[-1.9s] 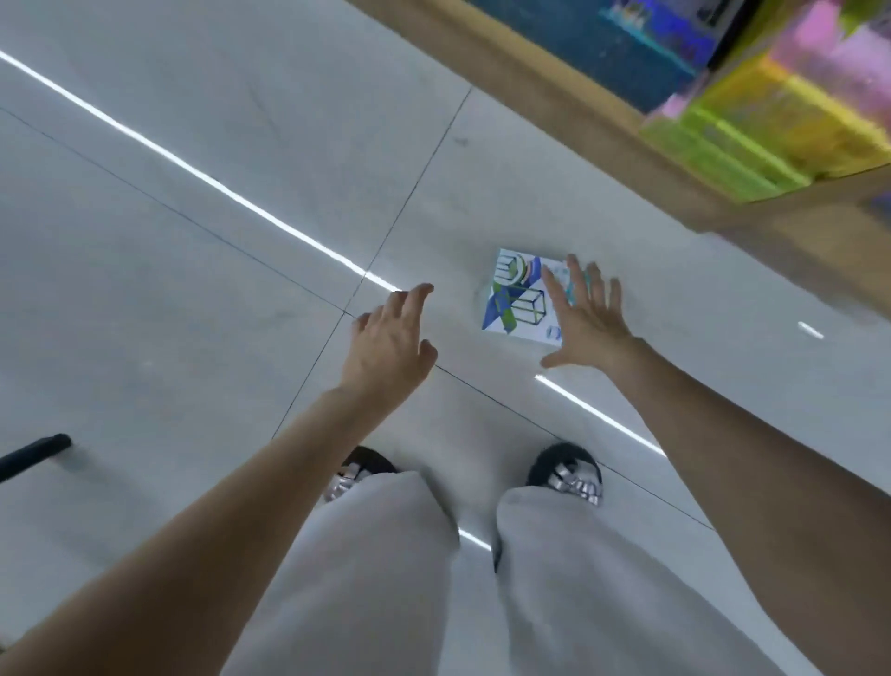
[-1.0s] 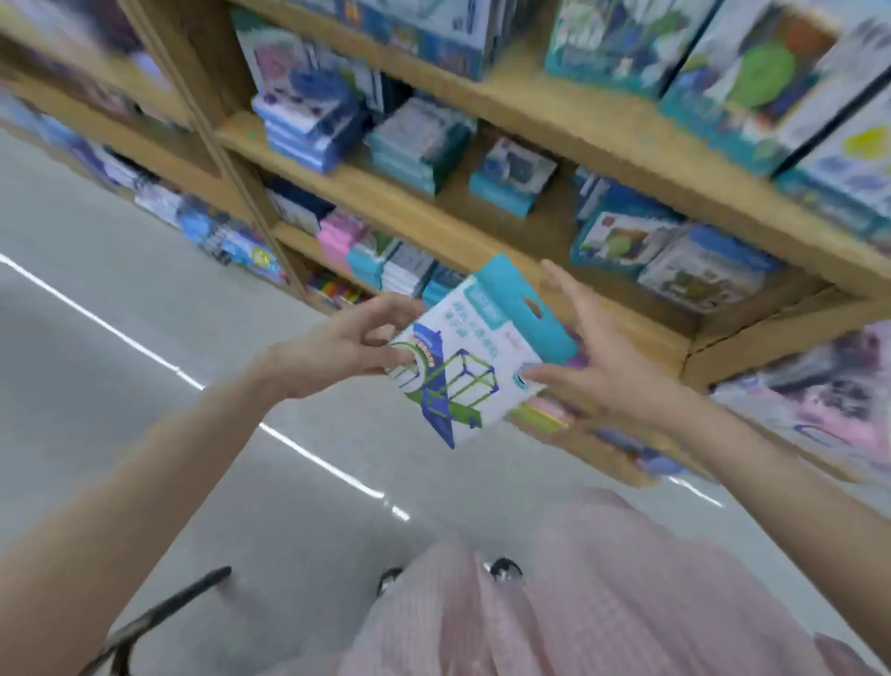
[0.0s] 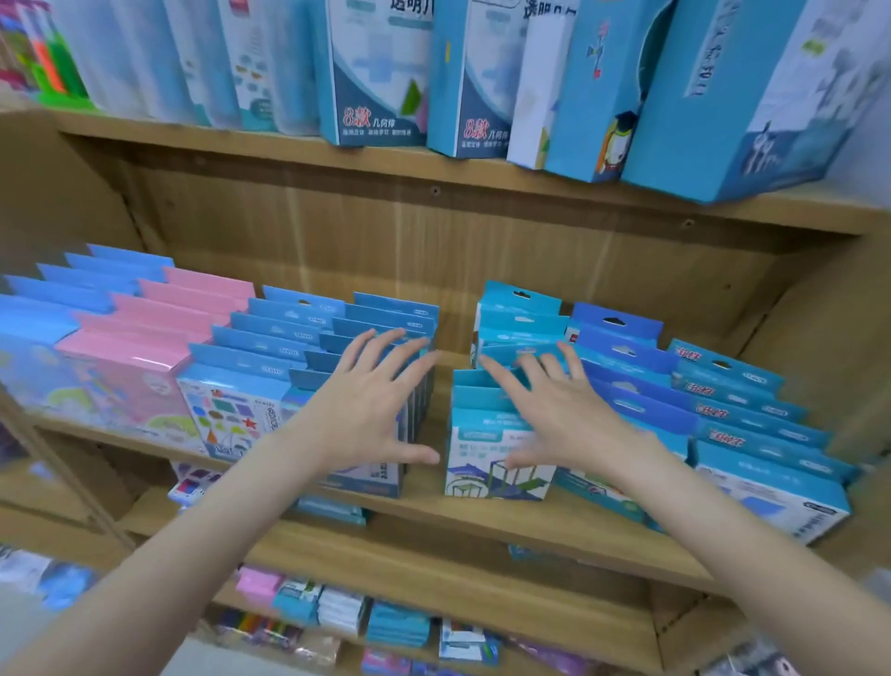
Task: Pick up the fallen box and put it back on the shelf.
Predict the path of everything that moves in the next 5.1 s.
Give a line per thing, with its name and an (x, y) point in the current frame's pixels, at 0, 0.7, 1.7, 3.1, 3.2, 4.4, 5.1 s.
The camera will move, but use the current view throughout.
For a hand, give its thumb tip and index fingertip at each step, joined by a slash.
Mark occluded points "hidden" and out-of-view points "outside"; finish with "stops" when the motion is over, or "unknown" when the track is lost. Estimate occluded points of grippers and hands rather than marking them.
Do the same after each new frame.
white and teal box with cube frame picture: (498, 449) (467, 458) (467, 458) (467, 458) (467, 458) (457, 455) (464, 462)
white and teal box with cube frame picture: (518, 348) (499, 358) (483, 360) (486, 377) (486, 377) (469, 367) (475, 370)
white and teal box with cube frame picture: (523, 323) (523, 323) (523, 323) (481, 352) stops
white and teal box with cube frame picture: (521, 298) (521, 298) (521, 298) (479, 334) stops
left hand: (446, 451)/(428, 362) (400, 463)/(412, 372) (432, 450)/(434, 372) (429, 453)/(424, 382) (429, 455)/(425, 384) (416, 422)/(418, 372) (389, 450)/(393, 376)
right hand: (497, 459)/(482, 346) (455, 408)/(474, 340) (489, 385)/(465, 337) (496, 342)/(494, 347) (489, 341)/(487, 346) (504, 379)/(527, 355) (480, 428)/(512, 377)

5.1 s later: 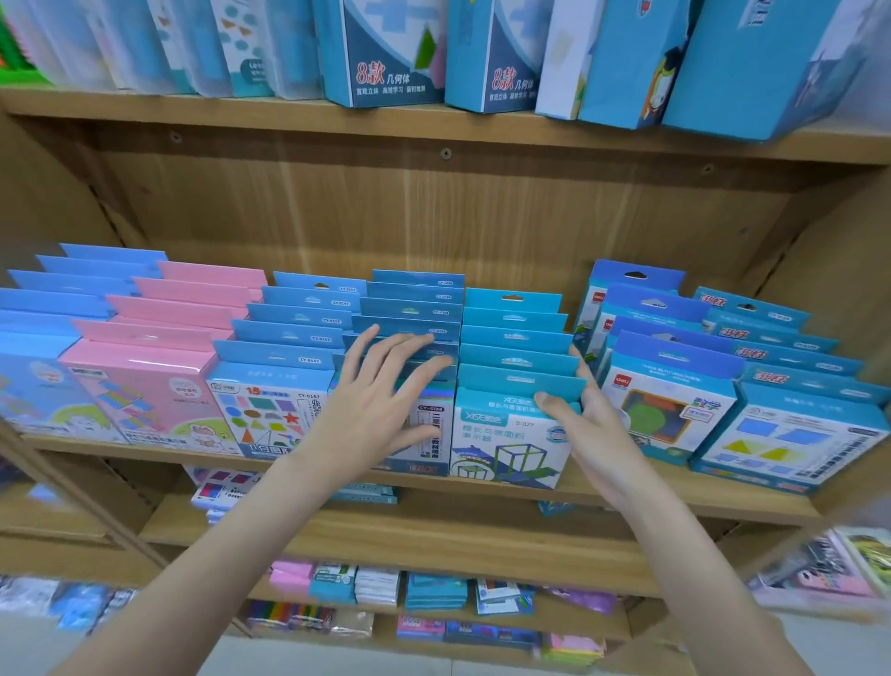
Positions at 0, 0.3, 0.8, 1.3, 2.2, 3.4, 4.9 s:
white and teal box with cube frame picture: (512, 432) (513, 433) (510, 435) (537, 432) stops
purple-tabbed box with green circle picture: (665, 404) (665, 404) (665, 404) (665, 404) (645, 438) (637, 439) (637, 439)
purple-tabbed box with green circle picture: (671, 334) (671, 334) (671, 334) (671, 334) (609, 366) (660, 367) (660, 367)
purple-tabbed box with green circle picture: (651, 305) (651, 305) (651, 305) (651, 305) (651, 305) (625, 326) (635, 348)
purple-tabbed box with green circle picture: (635, 276) (635, 276) (635, 276) (635, 276) (635, 276) (617, 272) (629, 329)
left hand: (441, 429)/(438, 354) (429, 447)/(435, 355) (426, 455)/(426, 349) (501, 444)/(483, 346) (531, 463)/(551, 358) (620, 423)/(587, 355) (588, 439)/(563, 352)
right hand: (531, 397)/(554, 342) (529, 401)/(556, 339) (522, 398)/(538, 358) (552, 395)/(605, 336) (640, 444)/(590, 356) (638, 342)/(630, 283) (682, 312)/(668, 289)

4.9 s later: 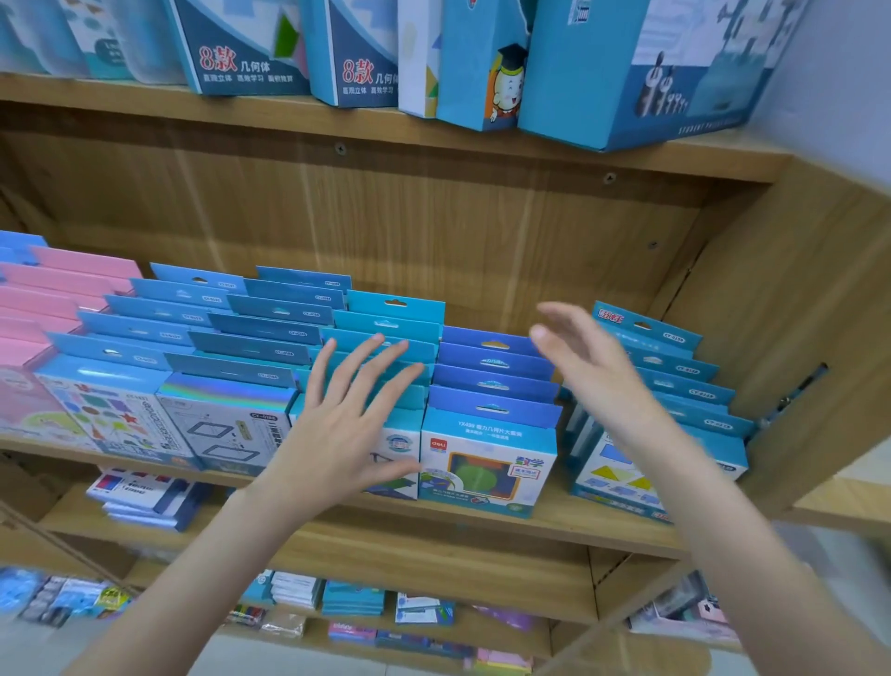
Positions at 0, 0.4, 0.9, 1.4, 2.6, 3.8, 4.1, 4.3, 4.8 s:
purple-tabbed box with green circle picture: (486, 457) (486, 457) (481, 461) (498, 470) stops
purple-tabbed box with green circle picture: (496, 385) (496, 385) (486, 383) (450, 374) (450, 374) (450, 374) (450, 374) hidden hidden
purple-tabbed box with green circle picture: (494, 362) (494, 362) (489, 363) (465, 354) (465, 354) (465, 354) (465, 354) (465, 354) hidden
purple-tabbed box with green circle picture: (491, 342) (491, 342) (491, 342) (464, 335) stops
teal box with yellow and blue shapes: (643, 471) (643, 471) (643, 471) (661, 466) (623, 474) stops
teal box with yellow and blue shapes: (682, 389) (682, 389) (682, 389) (635, 376) (628, 395) stops
teal box with yellow and blue shapes: (671, 362) (671, 362) (671, 362) (624, 350) (622, 370) stops
teal box with yellow and blue shapes: (646, 330) (646, 330) (646, 330) (646, 330) (646, 330) (611, 348) (601, 346) (612, 345) (613, 347)
left hand: (431, 456)/(417, 362) (407, 465)/(411, 377) (427, 465)/(415, 373) (548, 475)/(560, 365) (581, 465)/(589, 332) (591, 466)/(583, 317) (593, 468)/(572, 315) (588, 433)/(564, 316) (576, 368)/(565, 318)
right hand: (531, 328)/(531, 302) (530, 377)/(528, 340) (535, 373)/(535, 342) (635, 469)/(641, 329) (628, 496)/(670, 363) (600, 349)/(578, 354) (625, 323)/(612, 311) (666, 333)/(645, 328) (699, 363)/(660, 357)

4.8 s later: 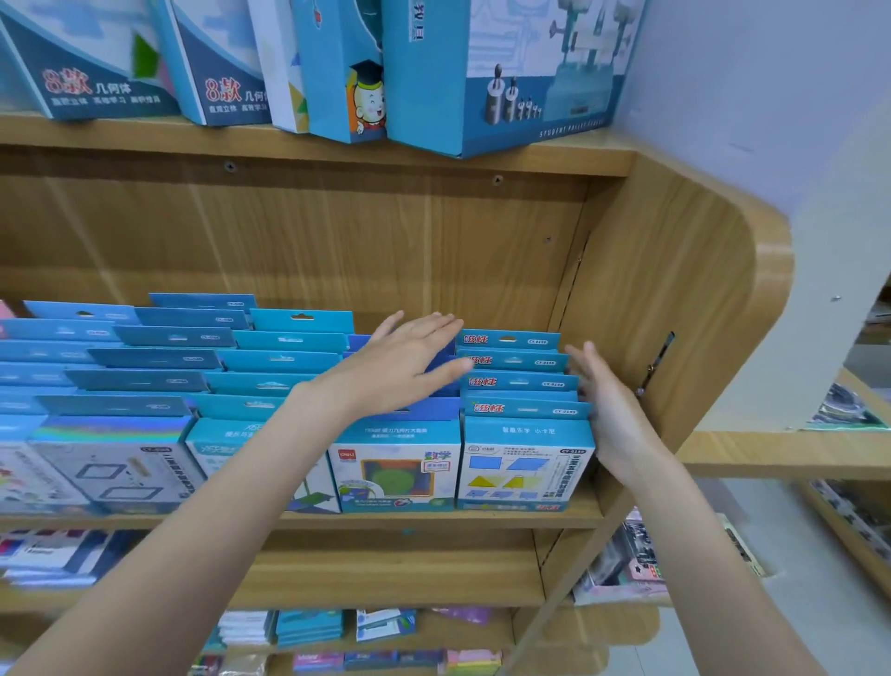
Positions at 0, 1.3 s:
right hand: (582, 344)/(554, 343) (529, 425)/(564, 361)

